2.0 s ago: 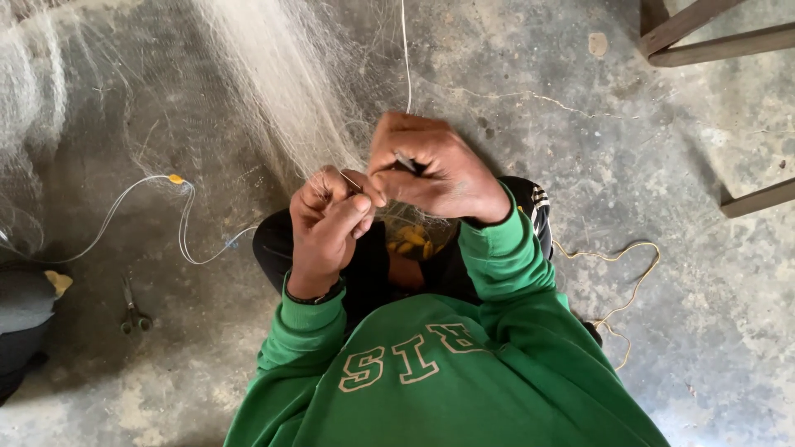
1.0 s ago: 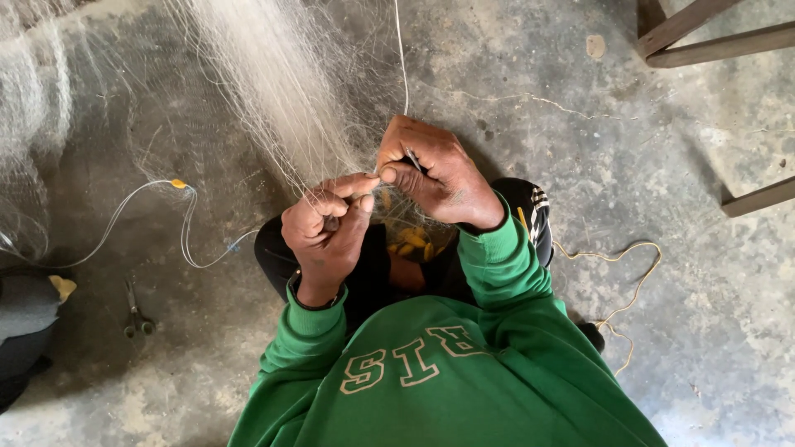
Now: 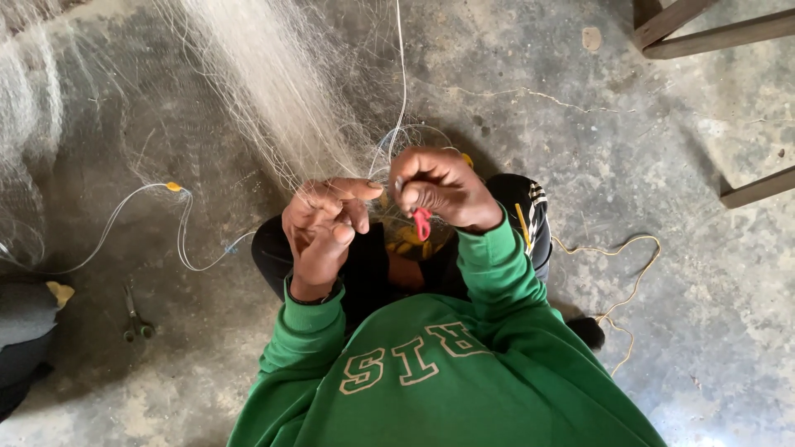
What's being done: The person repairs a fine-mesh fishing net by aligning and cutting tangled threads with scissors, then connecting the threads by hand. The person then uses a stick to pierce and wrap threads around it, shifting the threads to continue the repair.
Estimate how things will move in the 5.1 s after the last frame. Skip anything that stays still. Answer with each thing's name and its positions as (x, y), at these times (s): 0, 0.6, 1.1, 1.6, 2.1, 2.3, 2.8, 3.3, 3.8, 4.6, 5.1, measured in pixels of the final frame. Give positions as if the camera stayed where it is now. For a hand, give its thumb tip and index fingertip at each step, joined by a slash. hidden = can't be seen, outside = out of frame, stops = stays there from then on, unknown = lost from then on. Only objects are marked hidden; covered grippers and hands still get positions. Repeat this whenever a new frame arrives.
red-handled scissors: (416, 214) (417, 216) (414, 209) (418, 209) (416, 208) (415, 207) (389, 199) (430, 124) (443, 176) (423, 173) (439, 187)
white fine-mesh fishing net: (273, 89) (276, 92) (275, 94) (275, 94) (275, 92) (274, 93) (275, 94) (263, 84) (247, 77) (236, 85) (244, 90)
left hand: (347, 233)/(337, 219) (338, 241)/(335, 219) (335, 242)/(334, 219) (332, 237)/(330, 214) (337, 241)/(334, 216) (338, 239)/(335, 216) (336, 237)/(336, 216) (325, 234)/(338, 217) (325, 220)/(335, 208) (332, 219)/(342, 207) (352, 217)/(357, 219)
right hand: (400, 193)/(394, 196) (395, 207)/(392, 201) (383, 206)/(388, 203) (396, 205)/(396, 197) (385, 210)/(380, 198) (388, 212)/(381, 201) (386, 205)/(381, 202) (427, 89)/(427, 94) (471, 137)/(471, 148) (402, 130)/(405, 137) (417, 149)/(419, 150)

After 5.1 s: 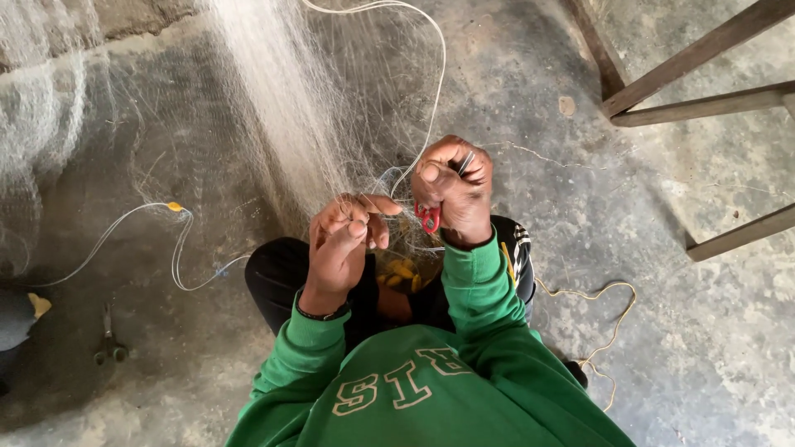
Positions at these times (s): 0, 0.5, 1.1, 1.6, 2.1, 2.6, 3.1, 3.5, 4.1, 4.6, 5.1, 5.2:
red-handled scissors: (440, 202) (411, 209) (405, 211) (408, 218) (405, 221) (412, 209) (437, 197) (464, 177) (498, 253) (462, 230) hidden hidden
white fine-mesh fishing net: (283, 109) (286, 97) (266, 94) (264, 91) (270, 94) (273, 91) (280, 98) (296, 121) (324, 146) (315, 145) (293, 134) (295, 133)
left hand: (361, 226)/(364, 230) (343, 207)/(331, 216) (363, 209)/(365, 202) (346, 213)/(350, 202) (342, 212)/(350, 207) (327, 206)/(335, 201) (346, 195)/(357, 194) (361, 211)/(370, 210) (347, 208)/(359, 207) (350, 215)/(360, 212) (362, 213)/(373, 211) (362, 211)/(373, 210)
right hand: (423, 168)/(424, 171) (361, 198)/(371, 206) (365, 192)/(376, 207) (383, 183)/(389, 187) (373, 189)/(384, 196) (383, 176)/(394, 183) (417, 158)/(421, 172) (449, 125)/(453, 144) (486, 210)/(488, 212) (471, 205)/(470, 205) (416, 201)/(408, 185) (401, 205)/(394, 204)

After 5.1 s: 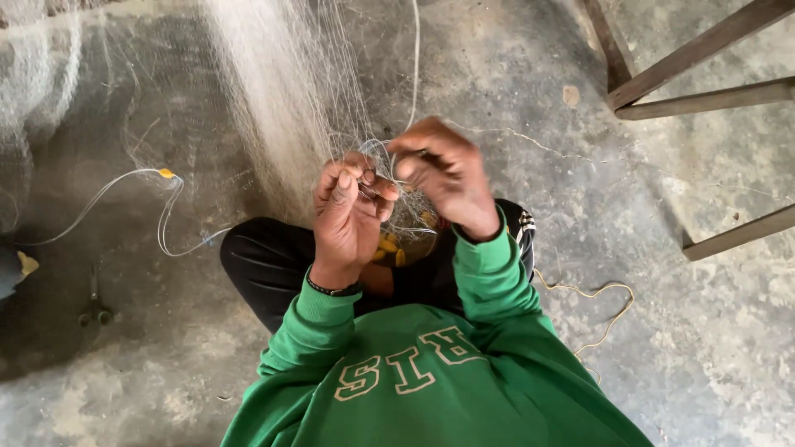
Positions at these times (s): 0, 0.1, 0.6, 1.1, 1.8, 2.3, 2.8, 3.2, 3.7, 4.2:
white fine-mesh fishing net: (276, 89) (277, 86) (274, 84) (269, 75) (263, 58) (260, 62) (272, 65) (278, 60) stops
left hand: (346, 178)/(357, 176) (346, 177)/(357, 176) (347, 174)/(359, 169) (329, 169)/(341, 169) (333, 175)/(323, 172) (352, 175)/(331, 168) (376, 166)/(360, 161) (379, 166)/(365, 159) (385, 170)/(357, 160) (376, 167)/(346, 157)
right hand: (399, 164)/(391, 149) (382, 167)/(376, 166) (408, 152)/(408, 158) (424, 149)/(415, 160) (383, 157)/(386, 162) (378, 157)/(382, 160) (375, 147)/(383, 154) (487, 217)/(488, 218) (481, 269)/(489, 264) (494, 247)/(500, 245)

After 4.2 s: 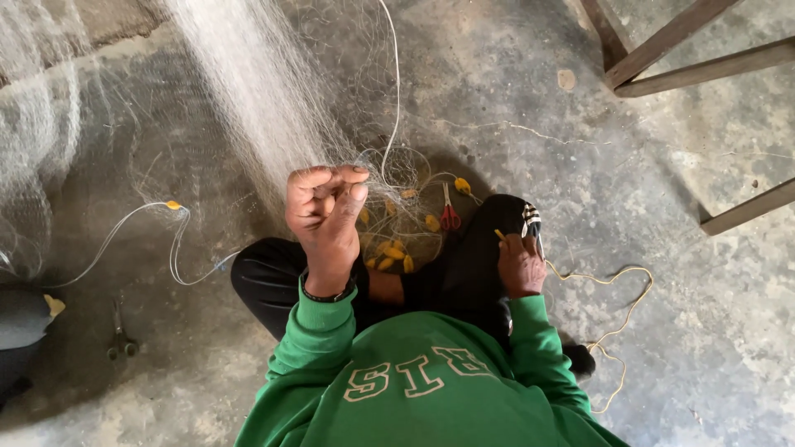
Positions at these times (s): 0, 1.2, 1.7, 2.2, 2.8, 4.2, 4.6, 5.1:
yellow netting needle stick: (502, 238) (399, 175) (393, 173) (398, 142) (384, 148) (465, 123) (440, 138) (382, 151)
left hand: (362, 186)/(331, 179) (367, 200)/(329, 183) (365, 199)/(335, 183) (379, 200)/(345, 185) (381, 188)/(350, 179) (349, 193)/(331, 190) (376, 196)/(355, 188) (379, 191)/(365, 183)
right hand: (501, 243)/(507, 240) (403, 179)/(397, 173) (391, 183)/(383, 160) (398, 144)/(403, 131) (386, 142)/(399, 134) (486, 109)/(456, 113) (440, 123)/(410, 124) (389, 136)/(373, 135)

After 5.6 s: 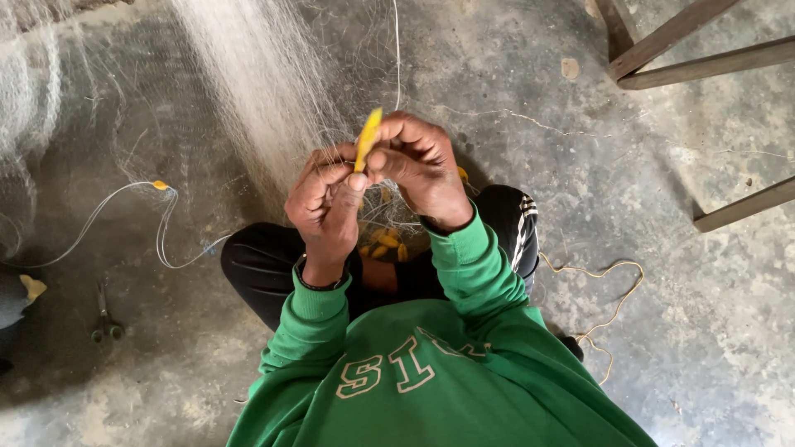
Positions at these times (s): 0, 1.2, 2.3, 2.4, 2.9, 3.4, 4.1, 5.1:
yellow netting needle stick: (366, 142) (343, 161) (333, 167) (337, 166) (341, 166) (343, 171) (377, 144) (396, 155)
left hand: (364, 177)/(366, 173) (361, 167)/(357, 173) (338, 163)/(347, 162) (337, 163)/(344, 160) (329, 161)/(344, 160) (330, 168)/(342, 162) (339, 177)/(344, 173) (301, 218)/(313, 210)
right hand: (371, 155)/(364, 144) (359, 160)/(357, 150) (356, 167)/(348, 158) (358, 165)/(353, 155) (373, 220)/(369, 219) (383, 206)/(376, 201) (381, 160)/(360, 135) (396, 161)/(394, 170)

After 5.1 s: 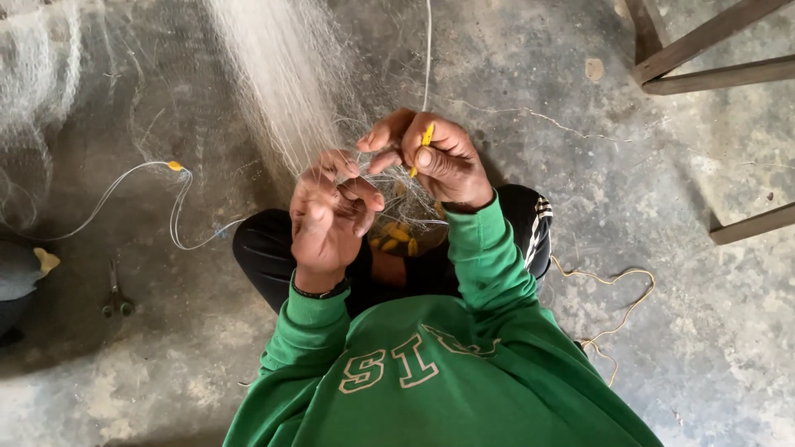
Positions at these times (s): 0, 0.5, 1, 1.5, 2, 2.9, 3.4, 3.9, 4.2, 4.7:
yellow netting needle stick: (422, 148) (418, 155) (413, 172) (406, 145) (406, 143) (427, 128) (554, 113) (450, 169) (453, 165) (443, 163)
white fine-mesh fishing net: (286, 84) (277, 90) (270, 86) (264, 89) (275, 83) (272, 81) (281, 83) stops
left hand: (321, 207)/(333, 199) (330, 219)/(342, 203) (370, 209)/(371, 203) (353, 211)/(354, 211) (360, 202)/(345, 211) (367, 203)/(347, 199) (383, 190)/(352, 193) (391, 185)/(353, 187) (396, 182)/(355, 188) (402, 178)/(360, 190)
right hand: (422, 154)/(418, 163) (405, 166)/(404, 175) (390, 173)/(395, 187) (383, 160)/(384, 166) (385, 153)/(386, 162) (410, 133)/(405, 146) (522, 83)/(512, 118) (410, 160)/(414, 160) (426, 156)/(423, 161) (413, 155)/(412, 163)

